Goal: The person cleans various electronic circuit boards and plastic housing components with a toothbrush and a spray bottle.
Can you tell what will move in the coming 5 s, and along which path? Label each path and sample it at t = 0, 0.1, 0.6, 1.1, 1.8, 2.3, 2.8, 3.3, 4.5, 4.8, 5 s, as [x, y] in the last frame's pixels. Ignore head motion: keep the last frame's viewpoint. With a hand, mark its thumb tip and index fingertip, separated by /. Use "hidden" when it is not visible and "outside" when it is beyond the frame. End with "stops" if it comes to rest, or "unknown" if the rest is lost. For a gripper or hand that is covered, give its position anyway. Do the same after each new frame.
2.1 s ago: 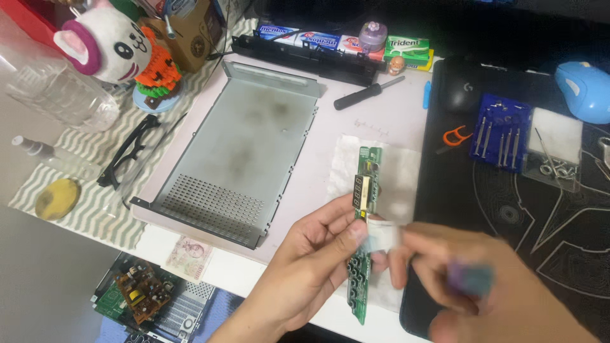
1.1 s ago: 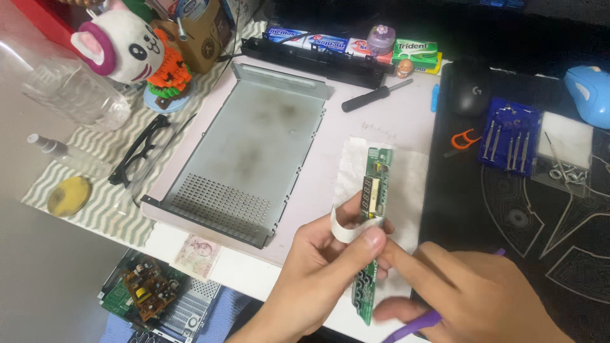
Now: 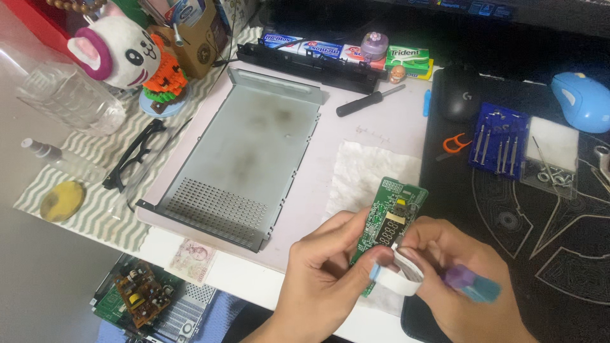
long green circuit board with display and ribbon cable: [383, 240] [384, 242] [364, 231] [379, 240] [357, 200] [363, 181] [361, 175] [362, 166] [358, 258] [360, 258] [368, 266]
purple toothbrush: [462, 279] [466, 279] [486, 237] [453, 214] [424, 198] [434, 202] [425, 188] [430, 196] [429, 223] [439, 225] [456, 216]
left hand: [386, 252]/[389, 211] [386, 253]/[389, 211] [369, 235]/[366, 197] [379, 240]/[386, 202] [346, 183]/[362, 174] [353, 159]/[361, 156] [353, 154]/[357, 152] [354, 150]/[359, 151] [355, 269]/[371, 213] [364, 283]/[367, 218] [358, 305]/[378, 245]
right hand: [390, 260]/[404, 259] [396, 259]/[403, 255] [415, 241]/[407, 227] [403, 230]/[401, 222] [429, 210]/[416, 187] [411, 212]/[416, 208] [397, 199]/[411, 201] [412, 206]/[419, 209] [408, 234]/[415, 234] [417, 236]/[421, 234] [446, 222]/[461, 221]

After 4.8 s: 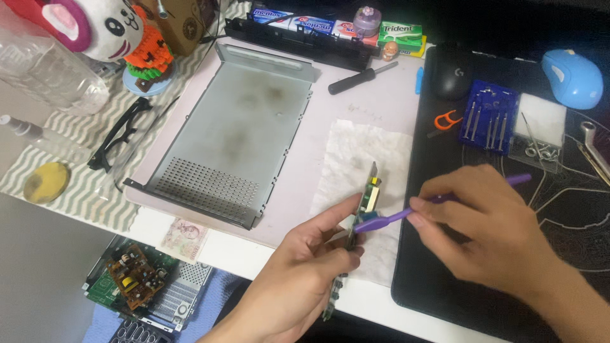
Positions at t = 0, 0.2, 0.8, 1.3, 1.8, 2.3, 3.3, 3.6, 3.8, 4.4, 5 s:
long green circuit board with display and ribbon cable: [355, 236] [362, 245] [330, 280] [325, 272] [318, 284] [321, 287] [350, 256] [346, 239] [354, 216] [346, 194] [251, 127]
purple toothbrush: [434, 202] [450, 193] [431, 181] [410, 178] [407, 204] [398, 227] [433, 209] [435, 206] [436, 217] [429, 241] [428, 208]
left hand: [359, 261]/[361, 198] [353, 282]/[373, 224] [332, 306]/[360, 248] [315, 285]/[348, 236] [306, 296]/[341, 242] [326, 265]/[352, 240] [341, 215]/[389, 218] [339, 204]/[375, 202] [346, 181]/[386, 176] [342, 157]/[354, 152] [262, 120]/[251, 114]
right hand: [411, 213]/[415, 211] [440, 199]/[455, 199] [422, 190]/[427, 192] [400, 185]/[406, 190] [400, 207]/[403, 212] [394, 231]/[394, 234] [413, 209]/[427, 215] [418, 206]/[428, 212] [420, 216]/[432, 221] [417, 241]/[419, 239] [419, 211]/[412, 206]

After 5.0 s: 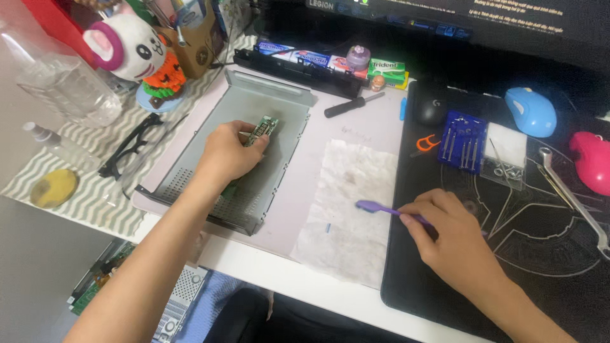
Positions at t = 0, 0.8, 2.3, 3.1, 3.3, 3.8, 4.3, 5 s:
long green circuit board with display and ribbon cable: [255, 143] [256, 147] [354, 218] [365, 227] [365, 231] [370, 220] [325, 182] [344, 202]
purple toothbrush: [412, 215] [398, 214] [404, 209] stops
tiny blue plastic tab: [328, 228] [328, 228] [423, 267] [384, 247] [385, 254] [404, 209] [422, 169] [417, 187]
left hand: [266, 137]/[256, 132] [266, 168]/[242, 134] [345, 220]/[319, 237] [348, 233]/[341, 235] [347, 233]/[329, 252] [351, 231]/[354, 226] [319, 184]/[329, 174] [332, 195]/[352, 188]
right hand: [405, 220]/[399, 216] [401, 222]/[396, 217] [425, 269]/[433, 257] [399, 237]/[391, 246] [392, 249]/[394, 247] [418, 214]/[403, 208] [437, 174]/[430, 170] [426, 188]/[430, 193]

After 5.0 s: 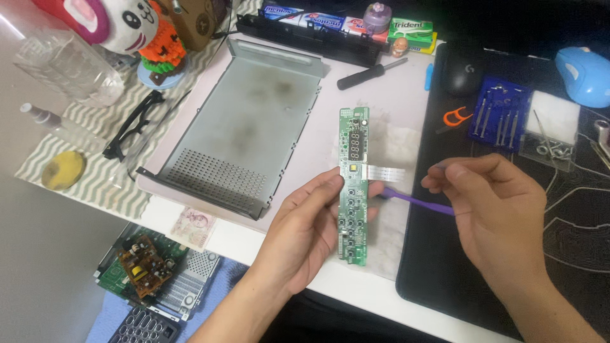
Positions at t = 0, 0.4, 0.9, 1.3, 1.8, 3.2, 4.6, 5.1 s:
long green circuit board with display and ribbon cable: [354, 186] [345, 195] [347, 210] [360, 217] [372, 222] [373, 233] [354, 195] [357, 202]
tiny blue plastic tab: [440, 168] [427, 178] [418, 174] hidden hidden [397, 215] hidden [415, 195]
left hand: [339, 179]/[363, 171] [339, 190]/[353, 179] [345, 196]/[371, 177] [368, 228]/[377, 185] [401, 245]/[403, 187] [365, 207]/[400, 217] [348, 224]/[346, 170] [350, 232]/[343, 211]
right hand: [452, 169]/[456, 176] [434, 182]/[445, 178] [422, 186]/[426, 182] [407, 206]/[407, 197] [393, 226]/[398, 226] [402, 215]/[400, 212] [428, 196]/[432, 193] [420, 197]/[423, 194]

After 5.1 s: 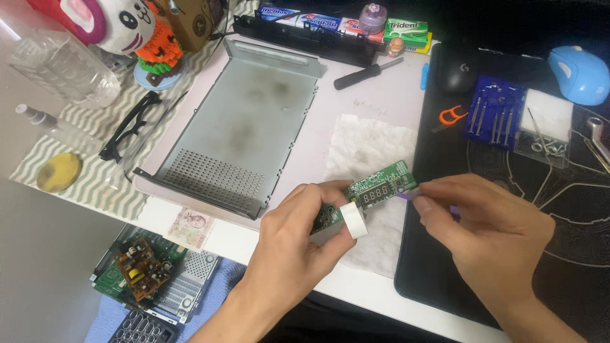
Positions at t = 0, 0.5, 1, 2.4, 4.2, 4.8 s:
long green circuit board with display and ribbon cable: [355, 200] [348, 193] [291, 161] [298, 163] [330, 37] [330, 37]
small clear spray bottle: [61, 131] [61, 131] [61, 131] [61, 131] [61, 131] [27, 125]
tiny blue plastic tab: [413, 192] [417, 184] [411, 166] hidden hidden [394, 97]
left hand: [349, 230]/[341, 209] [347, 214]/[344, 217] [277, 188]/[262, 172] [274, 182]/[265, 151] [23, 303]/[40, 303] [62, 117]/[8, 101]
right hand: [417, 195]/[420, 192] [420, 190]/[423, 186] [414, 178]/[417, 165] [364, 160]/[349, 126] [356, 128]/[348, 110] [344, 179]/[337, 165]

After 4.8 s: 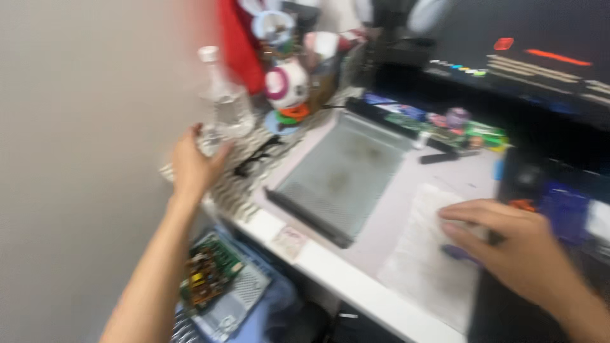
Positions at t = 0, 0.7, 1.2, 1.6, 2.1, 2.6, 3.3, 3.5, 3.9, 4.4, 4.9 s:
long green circuit board with display and ribbon cable: [419, 128] [419, 128] [441, 138] [446, 127] [456, 202] [450, 237] [452, 246] [451, 245] [442, 236] [433, 238] [456, 249]
small clear spray bottle: [206, 143] [513, 228] [555, 248] [563, 263] [555, 259] [543, 254] [511, 251] [493, 238] [503, 285] [562, 304] [514, 235]
left hand: [230, 143]/[202, 126] [472, 165]/[452, 155] [439, 151]/[457, 130] [445, 142]/[459, 120] [485, 194]/[484, 163] [456, 189]/[483, 195] [462, 194]/[492, 197] [461, 194]/[488, 197] [449, 187]/[476, 189] [445, 189]/[453, 191] [428, 176]/[477, 196]
right hand: [447, 233]/[441, 222] [492, 240]/[519, 186] [537, 241]/[554, 205] [564, 248]/[546, 203] [573, 250]/[553, 205] [526, 258]/[537, 202] [499, 273]/[489, 219] [488, 253]/[467, 203] [491, 299]/[467, 250] [533, 309]/[540, 256] [503, 250]/[494, 193]

